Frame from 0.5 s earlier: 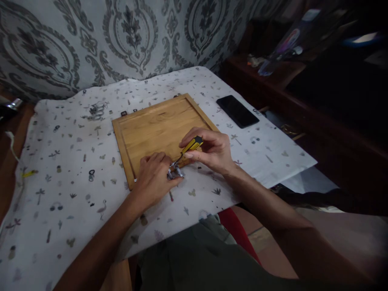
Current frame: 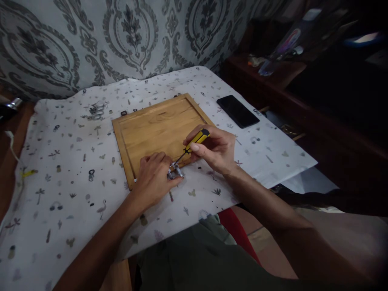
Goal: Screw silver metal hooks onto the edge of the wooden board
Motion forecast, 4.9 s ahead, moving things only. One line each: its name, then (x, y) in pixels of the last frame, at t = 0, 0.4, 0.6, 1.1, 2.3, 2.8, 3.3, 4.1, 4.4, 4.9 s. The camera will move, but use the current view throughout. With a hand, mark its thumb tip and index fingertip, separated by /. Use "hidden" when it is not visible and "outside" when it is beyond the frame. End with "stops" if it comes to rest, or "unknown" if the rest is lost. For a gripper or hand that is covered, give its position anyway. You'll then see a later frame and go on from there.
right hand: (187, 146)/(189, 145) (181, 151)/(186, 150) (179, 156)/(185, 151) (181, 158)/(186, 152) (182, 158)/(183, 151) (189, 144)/(189, 141) (186, 149)/(186, 146) (186, 158)/(178, 148) (187, 155)/(184, 149) (188, 145)/(188, 144)

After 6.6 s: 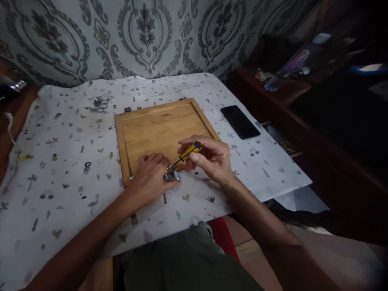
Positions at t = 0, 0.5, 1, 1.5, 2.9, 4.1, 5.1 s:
yellow and black screwdriver: (187, 154) (189, 155) (202, 146) (191, 153) (186, 155) (190, 151) (187, 155)
right hand: (186, 158)/(179, 146) (183, 160)/(186, 153) (203, 144)/(202, 142) (189, 152)/(190, 149) (184, 159)/(181, 147) (189, 150)/(184, 141) (185, 160)/(183, 150)

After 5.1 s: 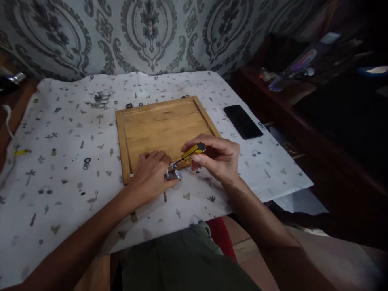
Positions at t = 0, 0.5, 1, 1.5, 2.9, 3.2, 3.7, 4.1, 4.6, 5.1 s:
yellow and black screwdriver: (190, 153) (191, 153) (191, 153) (192, 153) (193, 151) (193, 151) (192, 152) (192, 152) (202, 147) (194, 152)
right hand: (188, 159)/(186, 147) (187, 158)/(189, 149) (187, 158)/(189, 149) (189, 155)/(187, 144) (190, 152)/(188, 141) (190, 152)/(190, 141) (188, 154)/(187, 143) (187, 157)/(193, 152) (202, 147)/(203, 144) (190, 153)/(192, 150)

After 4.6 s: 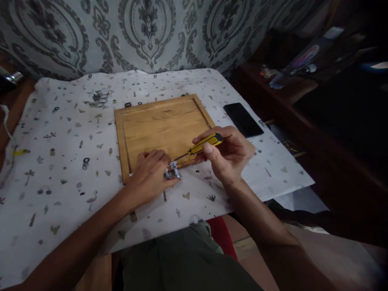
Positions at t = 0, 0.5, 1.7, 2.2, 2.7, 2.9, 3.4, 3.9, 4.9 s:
yellow and black screwdriver: (201, 146) (193, 151) (189, 153) (189, 153) (201, 147) (198, 150) (192, 150) stops
right hand: (201, 146)/(203, 143) (189, 152)/(191, 149) (186, 159)/(189, 151) (186, 159)/(190, 151) (201, 148)/(202, 142) (196, 149)/(200, 144) (187, 152)/(192, 146) (186, 158)/(191, 147) (187, 157)/(188, 149)

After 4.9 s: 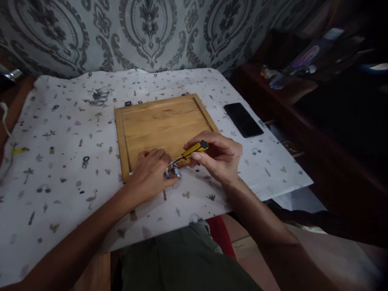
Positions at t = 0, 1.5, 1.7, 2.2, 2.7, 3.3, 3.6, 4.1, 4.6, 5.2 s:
yellow and black screwdriver: (192, 151) (195, 150) (195, 151) (194, 152) (195, 153) (195, 153) (194, 154) (196, 154) (200, 149) (196, 151)
right hand: (188, 156)/(189, 147) (194, 149)/(190, 142) (190, 154)/(191, 146) (195, 156)/(188, 141) (193, 159)/(191, 146) (191, 157)/(192, 150) (191, 158)/(188, 145) (190, 160)/(194, 151) (203, 147)/(201, 140) (193, 153)/(194, 147)

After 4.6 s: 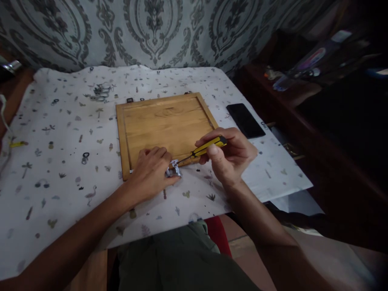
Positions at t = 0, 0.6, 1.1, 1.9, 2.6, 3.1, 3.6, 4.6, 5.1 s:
yellow and black screwdriver: (204, 149) (200, 151) (196, 155) (199, 156) (203, 150) (200, 153) (190, 151) (196, 150) (207, 149)
right hand: (207, 146)/(205, 139) (197, 152)/(197, 146) (192, 160)/(189, 150) (189, 162)/(199, 155) (205, 148)/(200, 143) (198, 154)/(194, 149) (187, 157)/(178, 149) (184, 158)/(201, 148) (203, 148)/(217, 143)

